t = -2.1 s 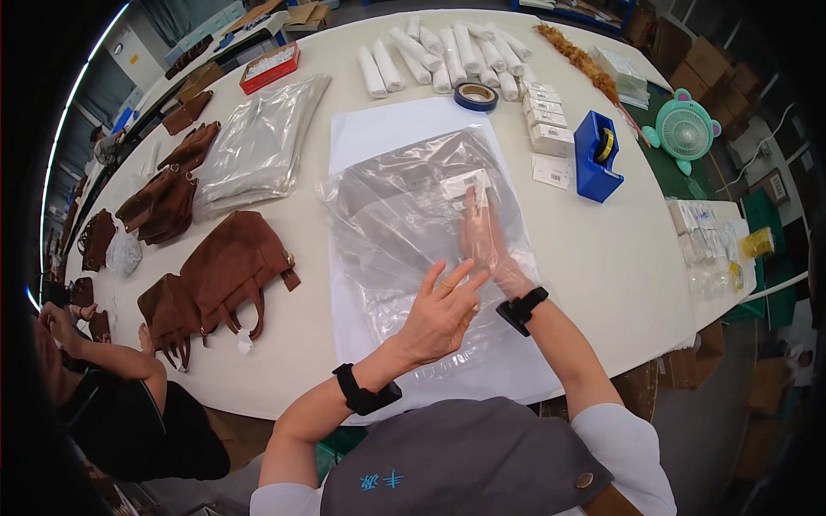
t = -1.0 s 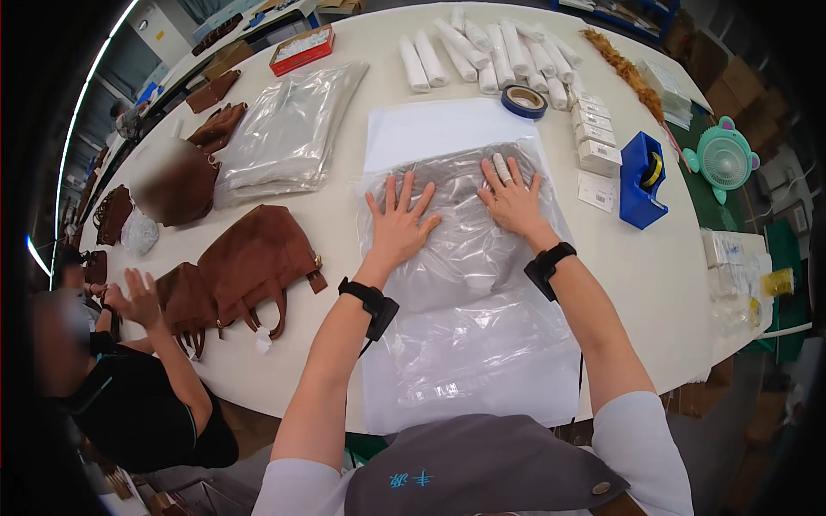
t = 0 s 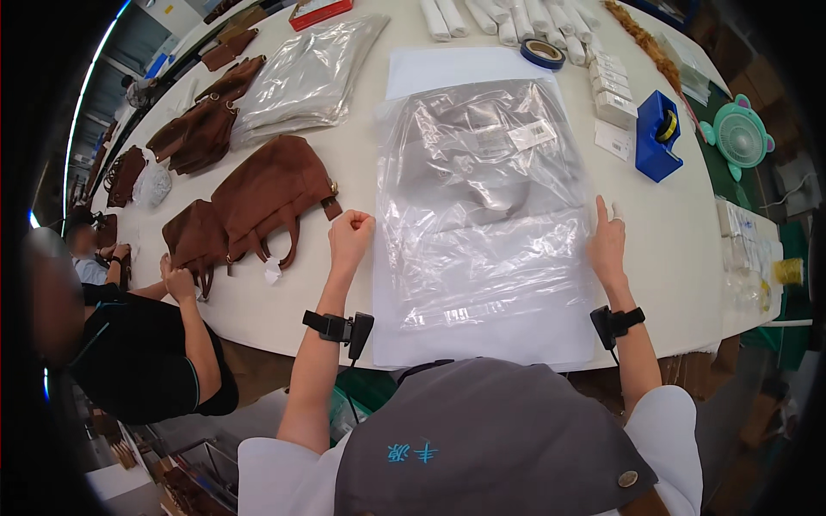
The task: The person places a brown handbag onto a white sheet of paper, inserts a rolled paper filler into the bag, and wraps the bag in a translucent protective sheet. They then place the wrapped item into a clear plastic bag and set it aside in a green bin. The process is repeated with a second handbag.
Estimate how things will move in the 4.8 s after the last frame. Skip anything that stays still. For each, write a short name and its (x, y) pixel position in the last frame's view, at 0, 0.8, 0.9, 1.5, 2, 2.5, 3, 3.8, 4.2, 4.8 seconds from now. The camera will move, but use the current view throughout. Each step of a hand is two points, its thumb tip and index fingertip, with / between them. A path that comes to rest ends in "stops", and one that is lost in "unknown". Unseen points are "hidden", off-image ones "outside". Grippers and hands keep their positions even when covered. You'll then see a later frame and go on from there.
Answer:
wrapped handbag in clear plastic bag: (480, 181) (497, 186) (477, 180) (489, 184) (484, 169) (481, 163) (466, 168) (471, 138) (396, 327) (361, 495)
left hand: (374, 216)/(366, 216) (414, 256)/(411, 260) (405, 262)/(403, 265) (381, 266)/(388, 230) (381, 228)/(393, 244) (410, 192)/(399, 164) (496, 246)/(503, 202) (493, 169)/(492, 166) (350, 318)/(341, 305) (362, 504)/(355, 503)
right hand: (588, 227)/(595, 192) (528, 325)/(527, 326) (620, 343)/(632, 347) (644, 288)/(646, 275) (594, 192)/(588, 211) (562, 162)/(566, 143) (522, 236)/(511, 234) (527, 264)/(517, 262) (515, 273)/(508, 274) (357, 338)/(322, 324)

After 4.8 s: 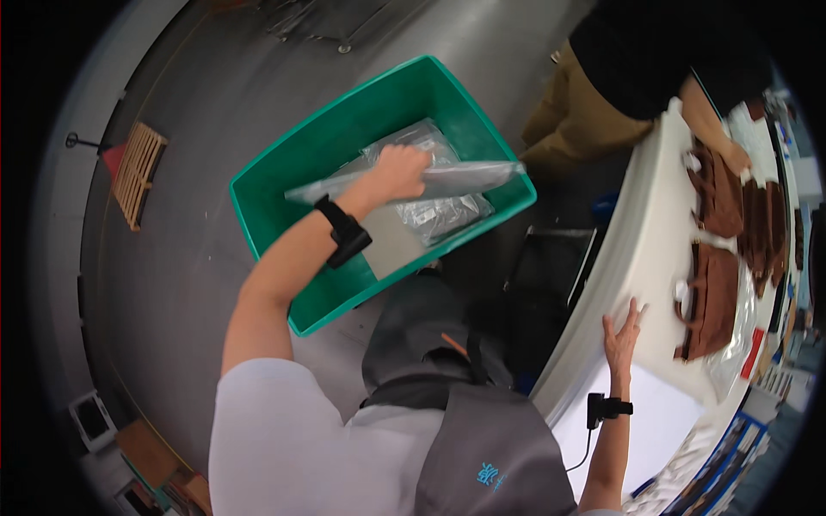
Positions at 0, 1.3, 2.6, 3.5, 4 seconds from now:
wrapped handbag in clear plastic bag: (419, 181) (393, 156) hidden hidden hidden
brown handbag: (711, 299) (711, 299) (708, 400) (620, 435) (596, 433)
left hand: (413, 179)/(417, 170) (490, 244)/(491, 247) (670, 406)/(675, 390) (634, 377)/(643, 381) (667, 363)/(676, 364)
right hand: (610, 320)/(638, 300) (595, 319)/(633, 302) (569, 493)/(576, 494) (564, 486)/(569, 482) (626, 511)/(626, 510)

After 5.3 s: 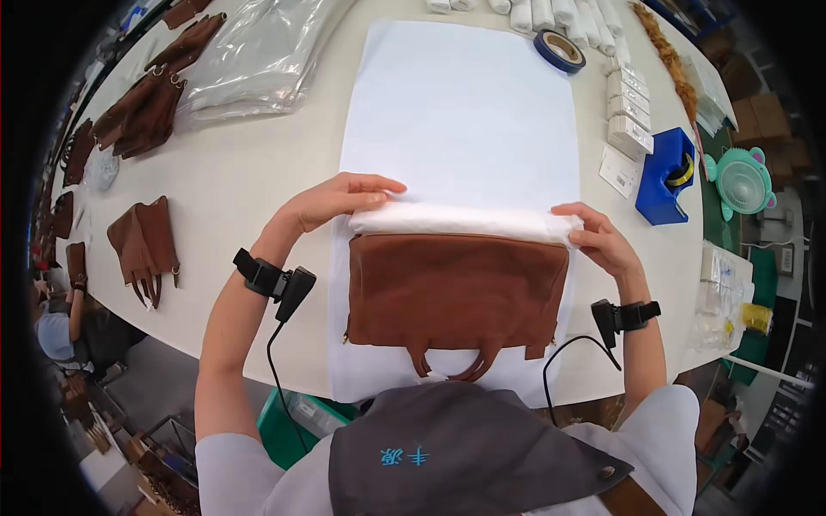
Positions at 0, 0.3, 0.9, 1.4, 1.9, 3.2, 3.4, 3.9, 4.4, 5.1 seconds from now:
brown handbag: (456, 290) (460, 300) (456, 303) (459, 298) (455, 296) (467, 208) (463, 210) (466, 214) (478, 208) (483, 208)
translucent white wrapping sheet: (462, 161) (462, 161) (462, 161) (462, 161) (462, 161) (462, 161) (462, 161) (462, 161) (462, 161) (449, 104)
left hand: (381, 187)/(394, 183) (395, 220)/(409, 212) (400, 263)/(415, 225) (429, 241)/(418, 220) (403, 256)/(404, 215) (461, 148)/(432, 147) (452, 137)/(430, 141) (464, 198)/(473, 151) (474, 219)/(485, 167) (480, 225)/(490, 173)
right hand: (569, 228)/(554, 216) (571, 239)/(554, 234) (541, 279)/(538, 244) (528, 251)/(534, 233) (529, 248)/(528, 234) (518, 146)/(530, 139) (505, 141)/(518, 134) (499, 145)/(516, 133) (553, 91)/(541, 87) (509, 57)/(498, 43)

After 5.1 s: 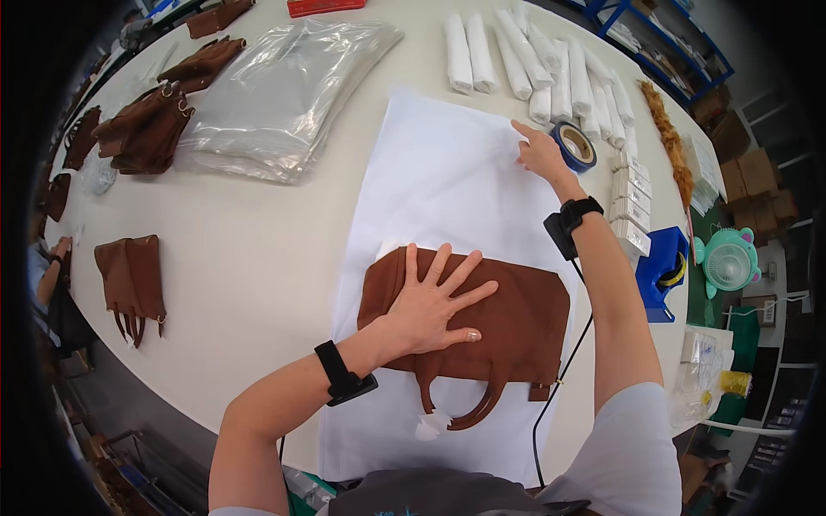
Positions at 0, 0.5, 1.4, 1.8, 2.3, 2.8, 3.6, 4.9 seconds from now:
brown handbag: (480, 316) (482, 294) (481, 291) (471, 299) stops
translucent white wrapping sheet: (458, 206) (456, 192) (472, 281) (460, 290) (468, 300) (468, 306) (457, 374) (444, 314)
left hand: (477, 336)/(492, 285) (477, 308)/(491, 256) (470, 289)/(493, 251) (344, 211)/(342, 178) (423, 274)/(421, 228) (442, 345)/(466, 317) (445, 339)/(469, 309) (361, 390)/(361, 382)
right hand: (520, 150)/(510, 133) (549, 255)/(552, 238) (528, 355)/(517, 327) (519, 358)/(510, 328) (512, 359)/(509, 329) (523, 418)/(536, 393) (523, 473)/(512, 469) (509, 289)/(514, 283)

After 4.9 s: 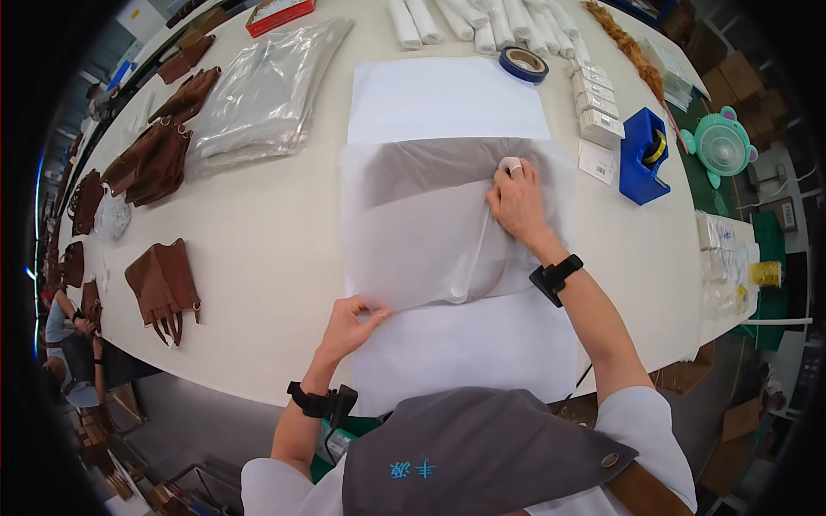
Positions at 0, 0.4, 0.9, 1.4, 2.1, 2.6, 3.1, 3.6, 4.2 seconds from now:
translucent white wrapping sheet: (445, 226) (457, 221) (468, 222) stops
left hand: (380, 305)/(381, 302) (440, 260)/(435, 222) (455, 255)/(456, 212) (459, 269)/(455, 211) (459, 273)/(457, 215) (455, 275)/(452, 218) (463, 272)/(458, 215) unknown
right hand: (495, 187)/(499, 181) (496, 187)/(499, 180) (548, 274)/(558, 254) (569, 273)/(571, 275) (573, 185)/(578, 165) (655, 184)/(650, 186) (529, 160)/(514, 160) (465, 175)/(454, 156) (488, 278)/(484, 290)

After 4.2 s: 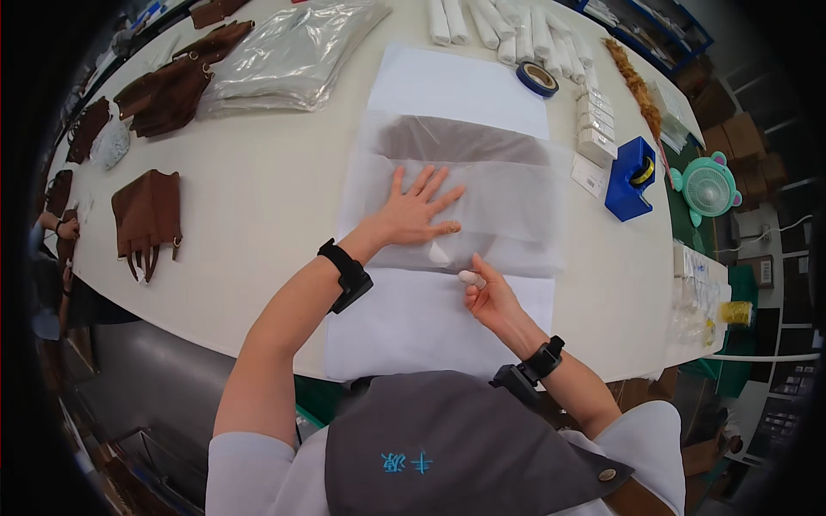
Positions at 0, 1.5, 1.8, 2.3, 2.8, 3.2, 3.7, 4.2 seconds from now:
brown handbag: (465, 181) (457, 247) stops
translucent white wrapping sheet: (462, 200) (451, 268) stops
clear plastic bag: hidden (289, 52) (300, 54) (287, 55) (341, 84) (416, 93) (471, 63) (460, 100)
left hand: (456, 231)/(459, 189) (308, 90)/(301, 86) (306, 81)/(304, 82) (298, 78)/(297, 83) (407, 102)/(424, 88) (309, 99)/(308, 92) (362, 94)/(352, 107) (365, 122)/(369, 124)
right hand: (476, 255)/(470, 268) (576, 277)/(585, 257) unknown

